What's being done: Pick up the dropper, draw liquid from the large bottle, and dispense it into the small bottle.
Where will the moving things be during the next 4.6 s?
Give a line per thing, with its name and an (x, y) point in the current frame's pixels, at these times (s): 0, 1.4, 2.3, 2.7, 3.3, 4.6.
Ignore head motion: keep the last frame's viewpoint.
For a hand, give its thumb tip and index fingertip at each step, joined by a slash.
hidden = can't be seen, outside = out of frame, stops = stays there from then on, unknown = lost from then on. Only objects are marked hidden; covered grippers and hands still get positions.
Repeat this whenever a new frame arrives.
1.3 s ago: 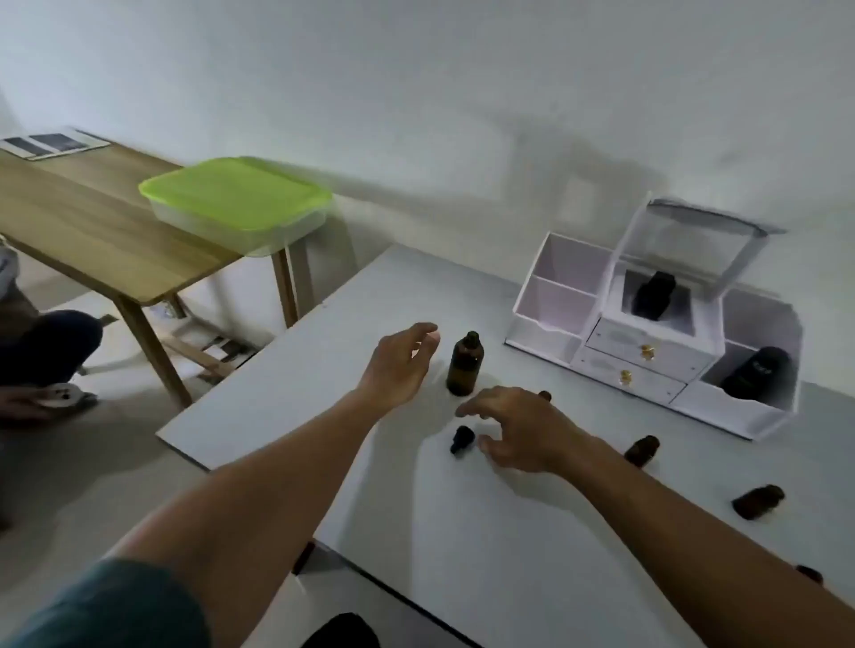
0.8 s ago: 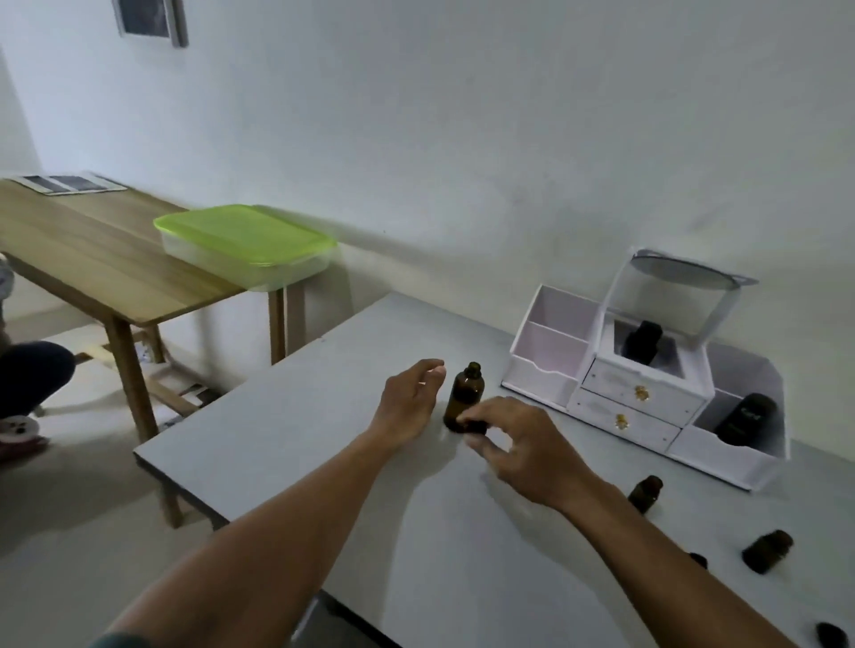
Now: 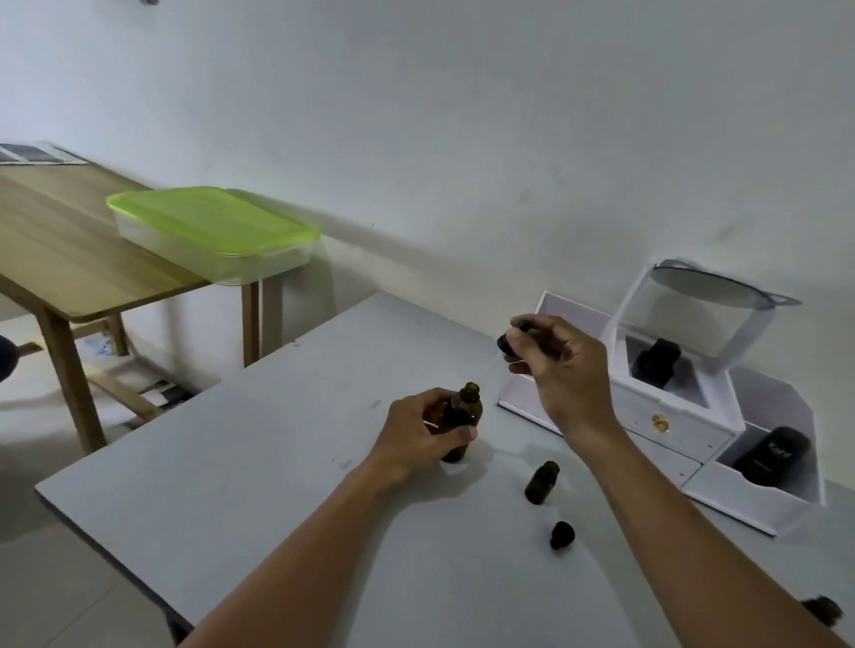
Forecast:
long glass dropper with black cap: (510, 343) (479, 372) (634, 370) (612, 392) (602, 406) (595, 413)
left hand: (472, 430)/(468, 404) (471, 429)/(468, 408) (509, 508)/(499, 481) (561, 488)/(541, 445) (558, 485)/(549, 456) (557, 483)/(550, 458)
right hand: (515, 332)/(513, 324) (475, 357)/(480, 356) (637, 353)/(635, 347) (614, 375)/(610, 368) (603, 390)/(601, 386) (595, 395)/(593, 394)

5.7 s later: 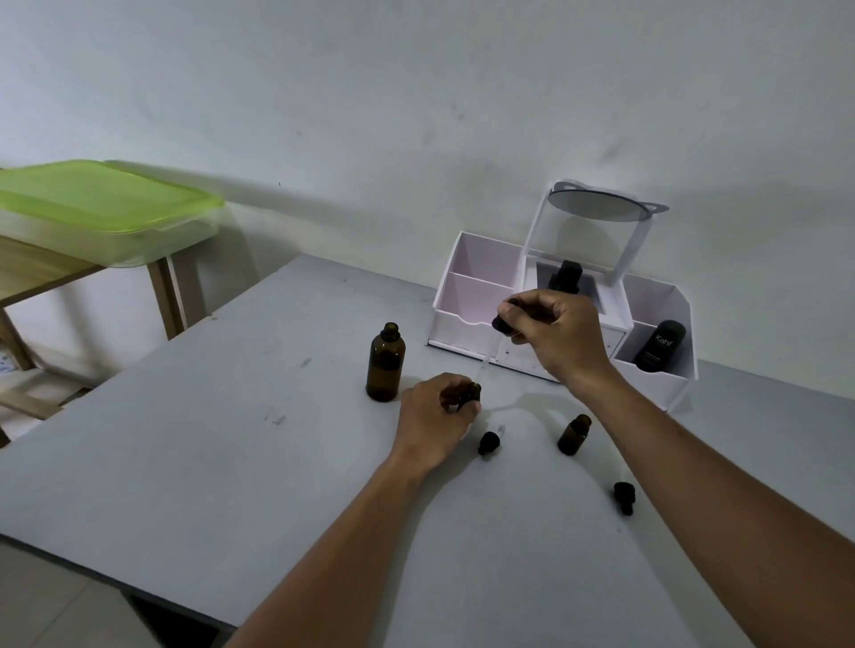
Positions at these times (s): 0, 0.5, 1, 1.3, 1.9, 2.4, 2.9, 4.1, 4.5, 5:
long glass dropper with black cap: (505, 323) (506, 323) (494, 341) (492, 341) (501, 327) (443, 256) (415, 273) (407, 264) (494, 223) (512, 304)
left hand: (479, 400)/(471, 379) (478, 399)/(474, 381) (479, 400)/(474, 380) (479, 400)/(475, 382) (479, 401)/(471, 380) (372, 388)/(359, 369) (406, 371)/(384, 339) (401, 375)/(380, 341) (411, 409)/(396, 394) (489, 405)/(461, 373)
right hand: (505, 307)/(503, 307) (505, 305)/(502, 307) (494, 327)/(491, 327) (495, 326)/(491, 324) (500, 311)/(498, 312) (445, 237)/(444, 232) (415, 257)/(413, 256) (407, 245)/(406, 249) (498, 198)/(498, 201) (514, 287)/(512, 289)

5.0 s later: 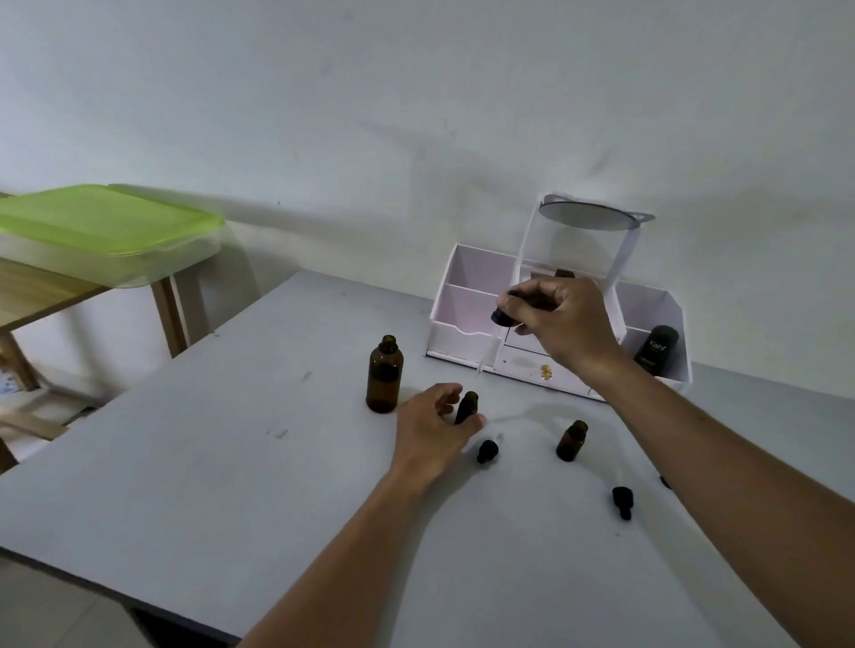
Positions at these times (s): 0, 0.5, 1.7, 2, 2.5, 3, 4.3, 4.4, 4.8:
long glass dropper with black cap: (505, 315) (496, 332) (498, 331) (497, 332) (496, 336) (493, 340) (495, 338) (500, 325) (467, 257)
left hand: (486, 414)/(458, 383) (481, 414)/(465, 393) (477, 409)/(467, 392) (478, 410)/(465, 390) (477, 409)/(466, 391) (477, 411)/(465, 391) (478, 411)/(466, 392) (478, 413)/(464, 392) (389, 407)/(374, 386)
right hand: (506, 299)/(504, 300) (497, 315)/(494, 317) (499, 314)/(496, 315) (498, 316)/(495, 318) (498, 320)/(494, 322) (495, 326)/(491, 327) (497, 323)/(493, 323) (501, 308)/(499, 310) (470, 238)/(470, 238)

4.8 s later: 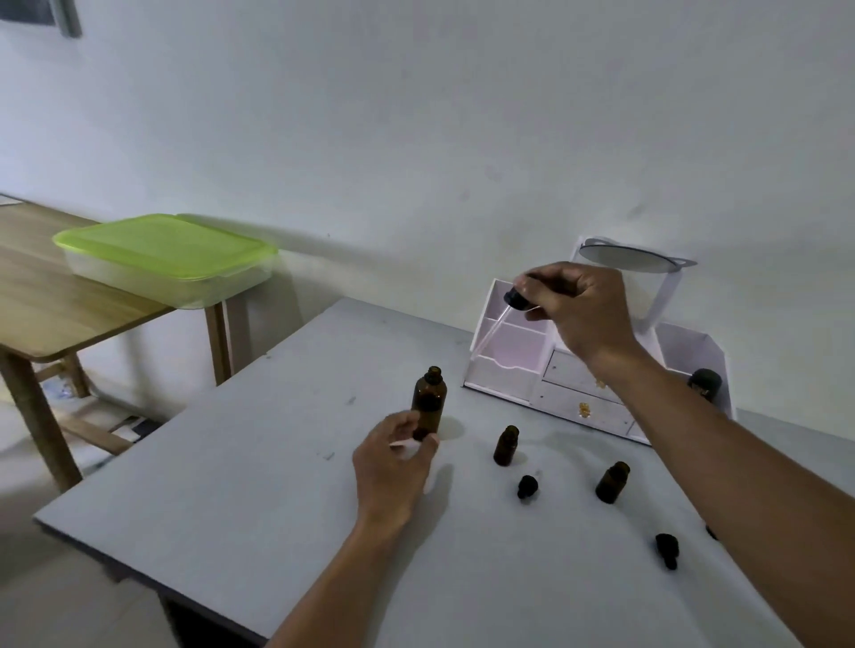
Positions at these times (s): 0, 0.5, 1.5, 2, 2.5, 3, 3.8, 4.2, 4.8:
long glass dropper with black cap: (517, 298) (470, 313) (436, 366) (444, 344) (538, 302) (561, 359) (548, 369) stops
left hand: (433, 436)/(419, 415) (447, 414)/(415, 381) (439, 416)/(427, 385) (441, 414)/(424, 384) (434, 434)/(412, 411) (511, 459)/(489, 427) (520, 451)/(503, 423) stops
right hand: (521, 280)/(520, 280) (474, 297)/(472, 295) (436, 352)/(436, 353) (444, 328)/(444, 331) (541, 282)/(541, 283) (564, 344)/(563, 340) (549, 355)/(548, 351) (554, 356)/(552, 352) (555, 351)/(555, 348)

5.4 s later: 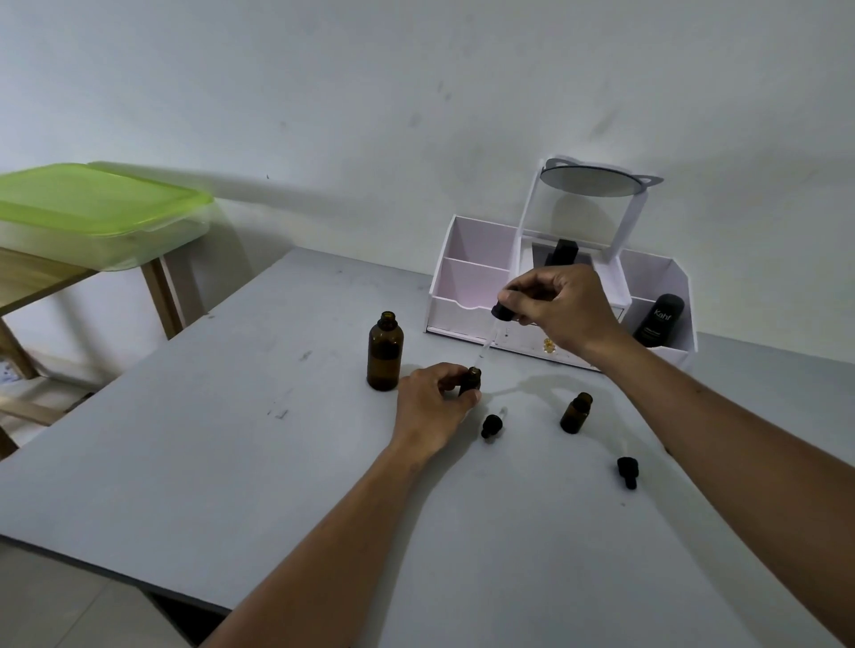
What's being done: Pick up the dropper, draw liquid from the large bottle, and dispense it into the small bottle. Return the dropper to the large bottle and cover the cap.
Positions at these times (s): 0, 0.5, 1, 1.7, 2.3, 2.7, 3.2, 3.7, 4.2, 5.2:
long glass dropper with black cap: (504, 310) (502, 320) (502, 315) (450, 236) (415, 252) (388, 314) stops
small black dropper cap: (492, 426) (492, 426) (492, 426) (492, 426) (492, 426) (492, 426) (492, 426) (491, 428) (509, 342) (478, 370)
left hand: (478, 391)/(469, 367) (477, 390)/(468, 368) (479, 388)/(467, 366) (380, 385)/(368, 367) (396, 363)/(376, 335) (389, 363)/(373, 337) (379, 376)/(366, 357) (459, 405)/(445, 378) (488, 391)/(461, 359) (480, 390)/(474, 372)
right hand: (505, 296)/(504, 295) (502, 304)/(498, 305) (500, 298)/(501, 298) (451, 215)/(451, 217) (416, 236)/(417, 239) (387, 301)/(386, 296) (435, 328)/(433, 309) (497, 435)/(475, 412) (509, 345)/(508, 325) (471, 374)/(473, 357)

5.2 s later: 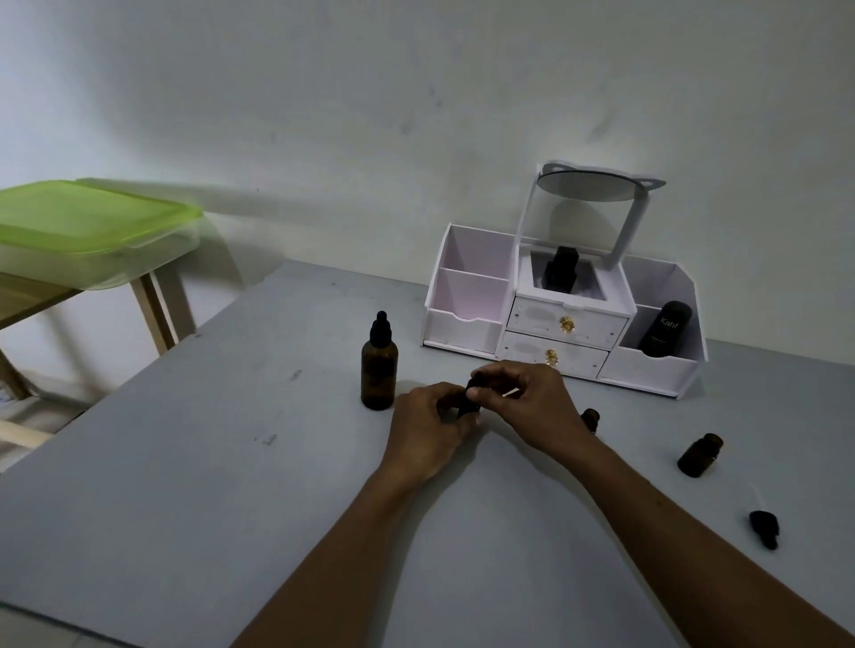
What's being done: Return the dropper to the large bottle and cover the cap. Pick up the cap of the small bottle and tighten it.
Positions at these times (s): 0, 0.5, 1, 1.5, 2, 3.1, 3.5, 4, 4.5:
long glass dropper with black cap: (381, 331) (381, 331) (381, 331) (381, 331) (381, 331) (381, 331) (380, 336) (383, 312) (551, 257)
left hand: (480, 408)/(473, 389) (478, 408)/(472, 390) (478, 409)/(471, 387) (476, 407)/(472, 389) (479, 408)/(473, 390) (394, 382)/(361, 339) (390, 385)/(373, 349) (389, 383)/(370, 354) (380, 400)/(359, 362)
right hand: (470, 392)/(471, 374) (462, 396)/(472, 371) (473, 396)/(471, 367) (465, 397)/(479, 370) (472, 394)/(480, 352) (372, 321)/(375, 311) (377, 314)/(378, 312) (379, 292)/(380, 289) (569, 235)/(569, 228)

